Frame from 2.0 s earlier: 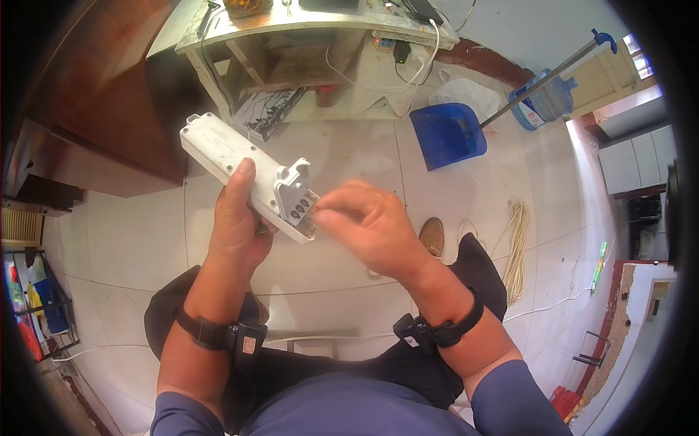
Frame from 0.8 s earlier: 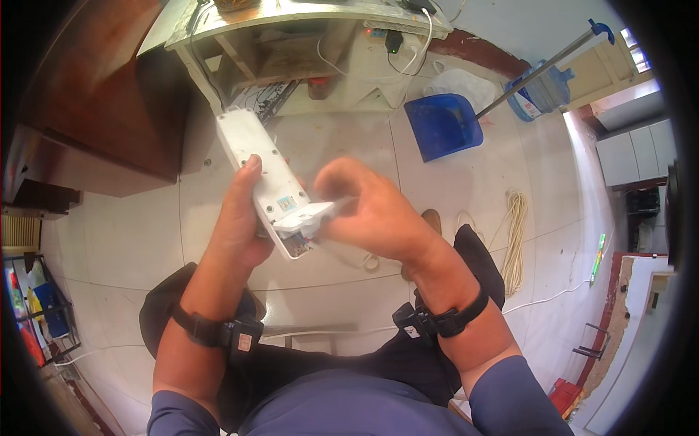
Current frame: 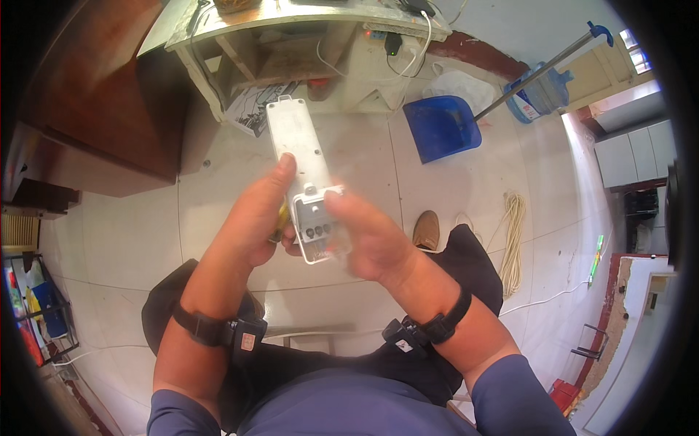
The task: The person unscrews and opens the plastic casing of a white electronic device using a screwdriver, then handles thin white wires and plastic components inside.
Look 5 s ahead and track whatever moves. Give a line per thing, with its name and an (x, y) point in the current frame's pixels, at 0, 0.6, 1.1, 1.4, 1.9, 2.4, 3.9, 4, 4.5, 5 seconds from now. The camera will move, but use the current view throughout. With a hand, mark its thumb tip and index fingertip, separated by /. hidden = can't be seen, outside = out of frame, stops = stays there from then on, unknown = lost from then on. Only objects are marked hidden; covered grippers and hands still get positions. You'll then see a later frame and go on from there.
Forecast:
white plastic electronic device: (305, 180) (334, 154) (358, 141) (360, 141) (367, 145) (362, 147) stops
yellow and black screwdriver: (281, 218) (257, 176) (320, 213) (326, 217) (313, 208) (314, 209) (312, 189) (311, 189) (304, 188) (304, 189)
left hand: (281, 147)/(315, 177) (284, 163)/(273, 168) (341, 207)/(337, 193) (339, 206)/(344, 193) (326, 203)/(327, 189) (320, 205)/(328, 196) (321, 200)/(311, 187) (323, 199)/(310, 185) (326, 194)/(314, 190) (322, 197)/(318, 197)
right hand: (330, 188)/(295, 181) (340, 174)/(329, 152) (363, 156)/(347, 138) (364, 153)/(351, 136) (368, 150)/(348, 141) (358, 154)/(348, 140) (339, 165)/(341, 141) (337, 165)/(339, 141) (346, 155)/(341, 144) (347, 155)/(338, 141)

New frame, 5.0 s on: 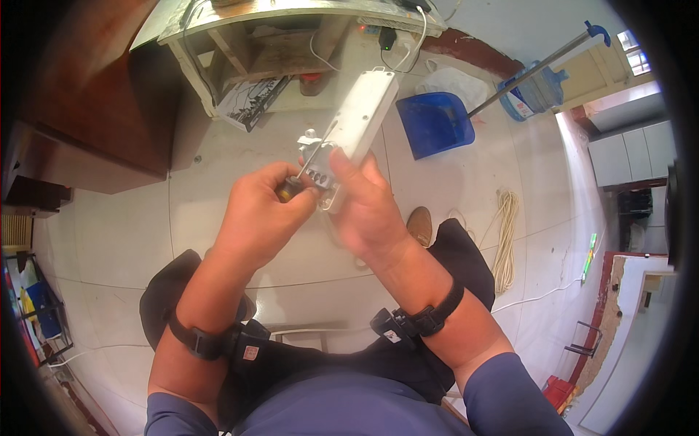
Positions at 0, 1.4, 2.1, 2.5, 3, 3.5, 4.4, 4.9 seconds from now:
white plastic electronic device: (352, 138) (352, 136) (347, 138) (344, 143) (344, 146) (329, 147) (320, 146) (320, 147)
yellow and black screwdriver: (295, 182) (294, 180) (300, 188) (297, 188) (213, 152) (211, 143) (238, 165) (239, 165)
left hand: (314, 190)/(309, 191) (305, 179)/(300, 181) (309, 192)/(300, 185) (316, 193)/(307, 186) (209, 165)/(217, 127) (201, 158)/(197, 136) (219, 156)/(208, 134) (225, 151)/(212, 136)
right hand: (340, 147)/(331, 133) (340, 145)/(329, 129) (336, 146)/(332, 140) (342, 143)/(333, 143) (379, 125)/(334, 134) (351, 139)/(329, 142) (351, 138)/(312, 144) (347, 142)/(318, 143)

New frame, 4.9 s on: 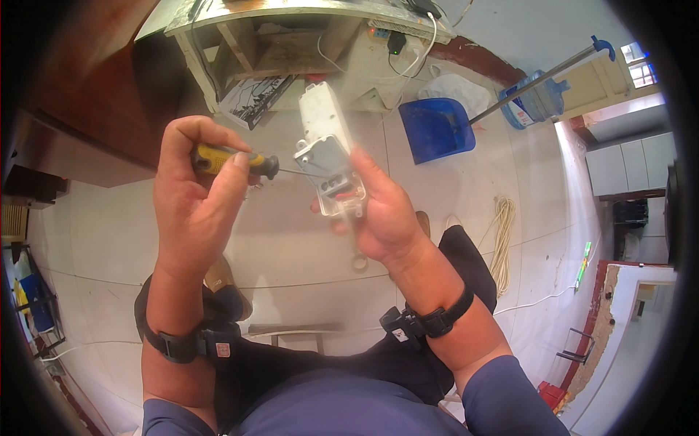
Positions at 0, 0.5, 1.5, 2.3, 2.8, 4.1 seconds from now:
white plastic electronic device: (330, 149) (329, 152) (322, 160) (323, 168) (318, 183) (316, 184)
yellow and black screwdriver: (251, 165) (256, 160) (250, 148) (234, 159) (243, 164) (260, 159)
left hand: (236, 149)/(224, 133) (244, 159)/(239, 109) (242, 129)/(227, 100) (215, 144)/(201, 101) (226, 155)/(214, 112) (253, 159)/(243, 101)
right hand: (358, 145)/(327, 145) (353, 147)/(326, 144) (347, 153)/(319, 151) (367, 163)/(318, 175) (358, 179)/(312, 189) (339, 184)/(314, 179)

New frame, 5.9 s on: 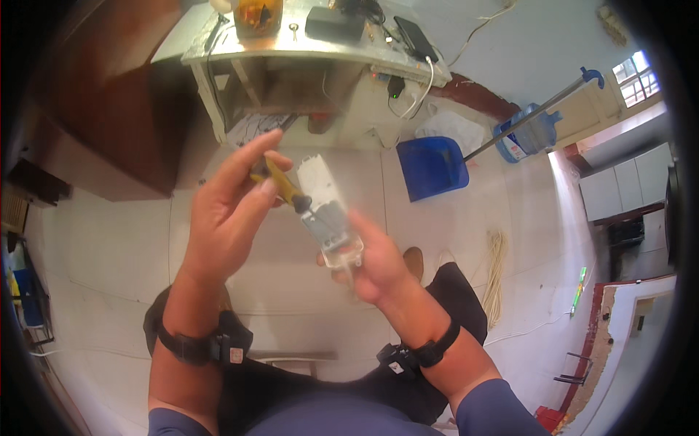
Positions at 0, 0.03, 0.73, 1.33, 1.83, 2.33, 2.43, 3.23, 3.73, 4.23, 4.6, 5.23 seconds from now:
white plastic electronic device: (328, 213) (329, 211) (328, 210) (326, 210) (325, 208) (326, 209) (325, 209) (332, 203) (339, 194) (349, 194) stops
yellow and black screwdriver: (289, 192) (289, 190) (287, 193) (287, 194) (287, 191) (286, 193) (285, 194) (239, 209) (280, 234) (313, 253) (306, 246) (306, 246)
left hand: (269, 183)/(275, 132) (265, 185)/(275, 131) (269, 188)/(273, 142) (264, 189)/(273, 138) (273, 187)/(273, 136) (273, 186)/(273, 138) (274, 186)/(273, 141) (232, 173)/(243, 157) (339, 247)/(337, 237) (330, 240)/(323, 237) (322, 247)/(313, 245) (317, 250)/(311, 245)
right hand: (353, 206)/(326, 212) (352, 207)/(326, 211) (349, 212)/(325, 212) (349, 211)/(324, 212) (349, 210)/(325, 210) (349, 210)/(326, 211) (349, 210)/(325, 211) (354, 205)/(328, 205) (357, 204)/(335, 192) stops

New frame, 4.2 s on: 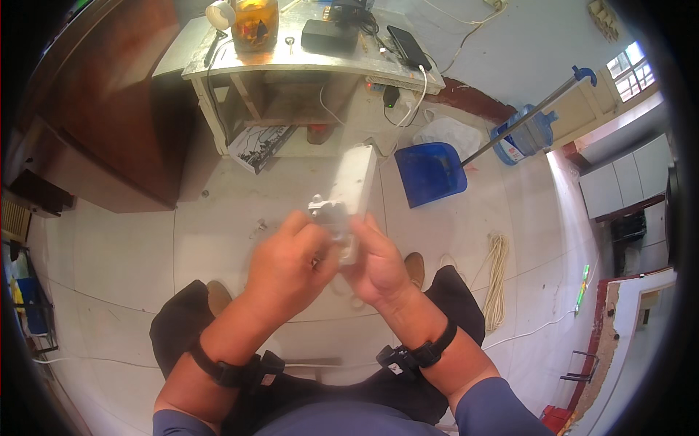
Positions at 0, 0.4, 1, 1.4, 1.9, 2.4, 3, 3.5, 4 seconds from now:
white plastic electronic device: (347, 203) (350, 201) (349, 204) (350, 203) (352, 202) (352, 202) (347, 207) (330, 221) (333, 220)
yellow and black screwdriver: (315, 261) (307, 253) (308, 254) (306, 249) (305, 246) (308, 251) hidden hidden hidden
left hand: (331, 248)/(323, 245) (323, 254)/(314, 253) (319, 257)/(312, 253) (318, 255)/(310, 252) (314, 250)/(307, 248) (313, 252)/(313, 245) (312, 252)/(313, 245) (298, 245)/(298, 237) (305, 251)/(302, 247)
right hand: (355, 214)/(342, 201) (353, 221)/(340, 199) (350, 220)/(338, 203) (351, 220)/(340, 202) (349, 220)/(340, 201) (350, 218)/(340, 199) (351, 216)/(335, 206) (348, 219)/(322, 211) (342, 225)/(326, 217)

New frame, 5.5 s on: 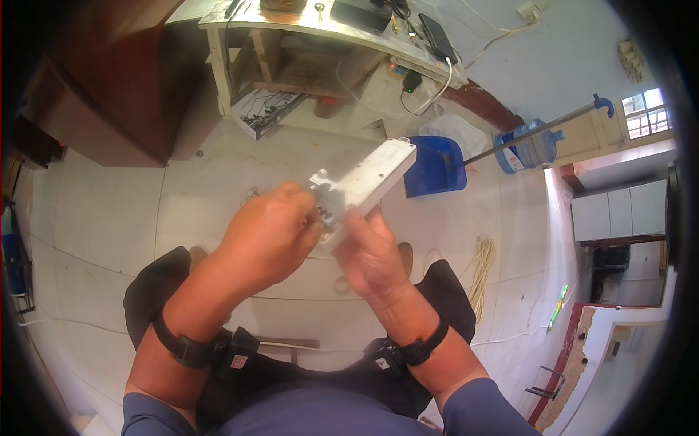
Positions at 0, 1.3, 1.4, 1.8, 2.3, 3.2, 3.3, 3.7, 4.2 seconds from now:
right hand: (354, 204)/(345, 183) (339, 212)/(344, 184) stops

